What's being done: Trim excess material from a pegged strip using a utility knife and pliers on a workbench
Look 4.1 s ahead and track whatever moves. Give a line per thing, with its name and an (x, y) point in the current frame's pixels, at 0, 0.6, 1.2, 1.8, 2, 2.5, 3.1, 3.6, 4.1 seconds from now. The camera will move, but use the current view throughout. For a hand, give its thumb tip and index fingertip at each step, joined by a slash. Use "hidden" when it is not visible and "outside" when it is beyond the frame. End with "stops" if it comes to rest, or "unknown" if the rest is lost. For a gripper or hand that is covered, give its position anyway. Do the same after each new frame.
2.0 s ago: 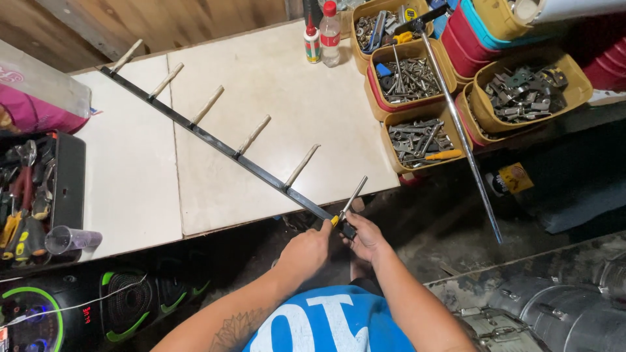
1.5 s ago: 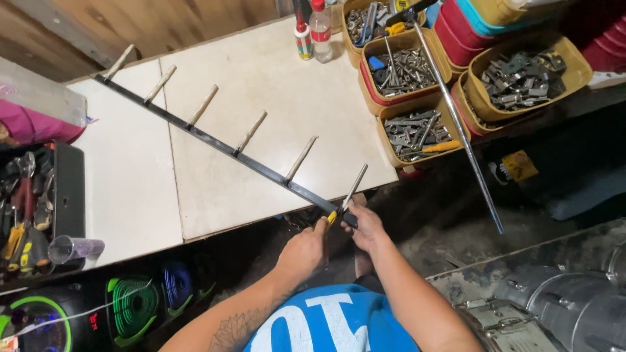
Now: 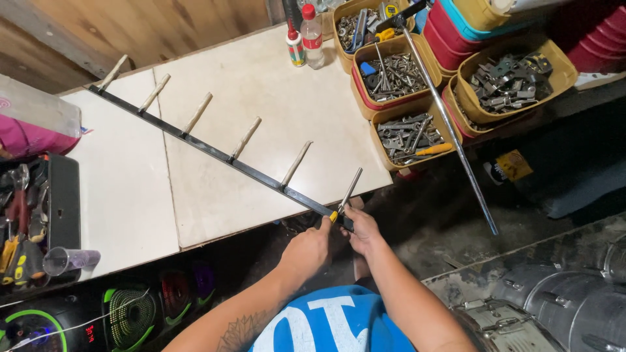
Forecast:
yellow utility knife: (333, 217) (334, 219) (328, 221) (329, 222) (328, 224) (326, 223) (323, 223) (331, 225) (317, 219)
left hand: (325, 242)/(328, 220) (323, 242)/(328, 222) (320, 248)/(323, 224) (325, 236)/(323, 224) (325, 235)/(322, 224) (324, 234)/(322, 222) (322, 231)/(321, 221) (329, 232)/(328, 220) (315, 231)/(313, 217)

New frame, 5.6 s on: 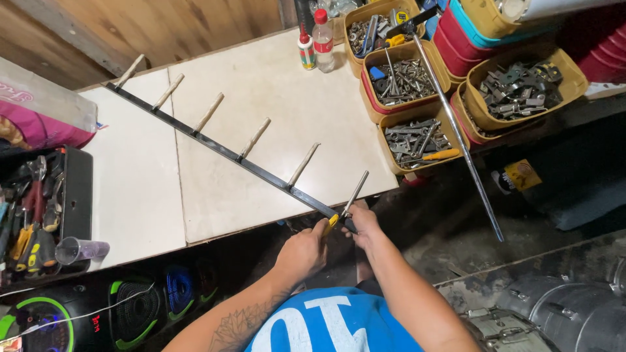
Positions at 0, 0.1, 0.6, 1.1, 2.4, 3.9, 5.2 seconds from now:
right hand: (344, 210)/(345, 213) (344, 210)/(345, 213) (343, 210)/(346, 214) (343, 211)/(346, 213) (342, 211)/(346, 213) (342, 209)/(349, 205) (358, 218)/(357, 211)

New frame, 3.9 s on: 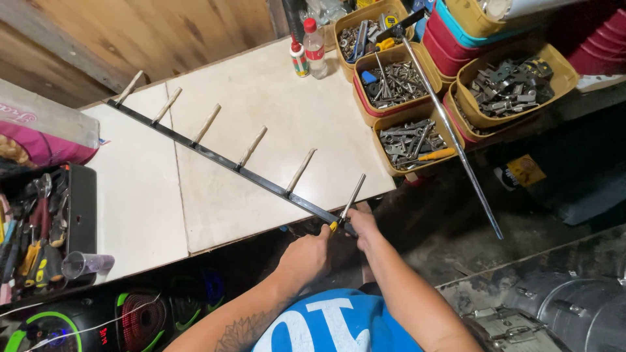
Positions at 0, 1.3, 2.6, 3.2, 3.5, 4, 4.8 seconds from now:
yellow utility knife: (333, 227) (320, 227) (321, 236) (319, 232) (317, 233) (319, 232) (317, 227)
left hand: (326, 256)/(327, 229) (315, 247)/(315, 230) (318, 244)/(318, 231) (316, 238)/(317, 229) (314, 238)/(315, 228) (317, 240)/(318, 228) (312, 232)/(315, 223)
right hand: (341, 211)/(349, 207) (358, 220)/(358, 213) (349, 218)/(350, 217) (345, 226)/(347, 219) (343, 229)/(347, 220) (342, 232)/(348, 218) (341, 232)/(348, 214)

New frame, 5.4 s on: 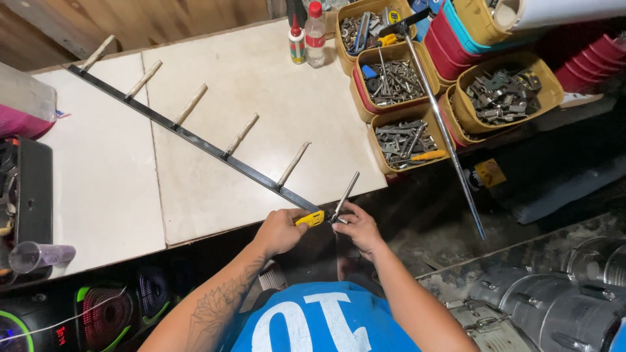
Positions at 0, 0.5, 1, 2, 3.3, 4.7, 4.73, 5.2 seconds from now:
yellow utility knife: (311, 219) (314, 224) (313, 222) (317, 220) (302, 221) (304, 218) (302, 216) (281, 204)
small scrap of whitish tape: (341, 220) (341, 222) (341, 219) (343, 219) hidden (357, 208) (356, 207) (298, 216)
left hand: (306, 226)/(309, 215) (310, 230)/(313, 218) (308, 228)/(309, 218) (312, 228)/(313, 218) (300, 230)/(301, 216) (302, 233)/(300, 217) (302, 235)/(300, 217) (302, 226)/(287, 212)
right hand: (335, 227)/(344, 204) (334, 227)/(342, 204) (333, 223)/(338, 210) (334, 227)/(337, 212) (335, 217)/(336, 215) (363, 207)/(364, 200) (362, 206)/(362, 199) (305, 208)/(305, 201)

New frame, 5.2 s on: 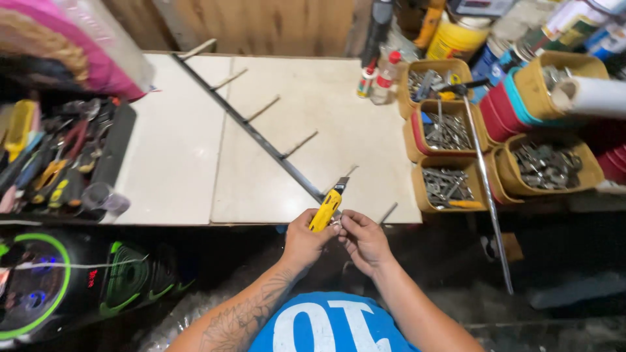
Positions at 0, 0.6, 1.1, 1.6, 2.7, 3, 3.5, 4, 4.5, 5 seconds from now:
yellow utility knife: (328, 208) (278, 210) (273, 210) (274, 212) (295, 225) (247, 255) outside outside outside (280, 250)
small scrap of whitish tape: (337, 224) (286, 230) (286, 226) hidden hidden hidden hidden hidden hidden hidden
left hand: (343, 232)/(330, 217) (287, 225)/(284, 226) (286, 228)/(281, 223) (291, 229)/(283, 225) (306, 242)/(296, 233) (255, 270)/(249, 273) outside outside outside (282, 263)/(275, 247)
right hand: (343, 219)/(344, 214) (287, 235)/(283, 230) (289, 229)/(289, 223) (288, 235)/(286, 233) (318, 227)/(307, 243) (363, 238)/(355, 246) (407, 236)/(402, 242) (403, 237)/(400, 243) (404, 251)/(402, 251) (373, 261)/(370, 258)

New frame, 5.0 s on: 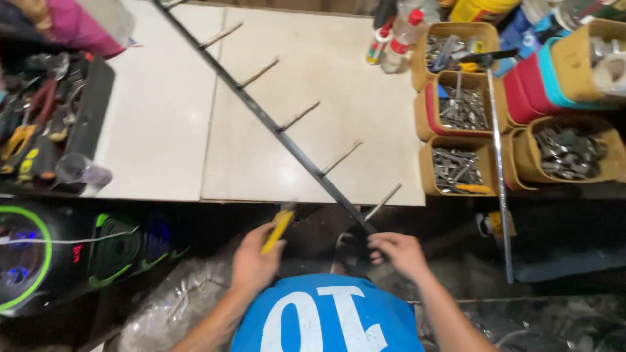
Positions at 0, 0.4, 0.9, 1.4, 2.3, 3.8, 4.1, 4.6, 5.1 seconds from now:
yellow utility knife: (278, 229) (357, 204) (388, 227) (388, 223) (384, 226) (382, 228) (382, 229) (389, 226) (386, 224)
left hand: (280, 242)/(273, 225) (351, 223)/(352, 203) (351, 233)/(352, 205) (345, 231)/(351, 210) (344, 231)/(352, 210) (346, 233)/(352, 209) (347, 233)/(352, 210) (345, 229)/(352, 209) (370, 215)/(360, 210)
right hand: (374, 242)/(371, 238) (373, 220)/(370, 223) (387, 231)/(387, 225) (387, 229)/(389, 221) (383, 233)/(388, 225) (383, 236)/(386, 227) (382, 237)/(383, 228) (388, 231)/(389, 224) (388, 228)/(387, 222)

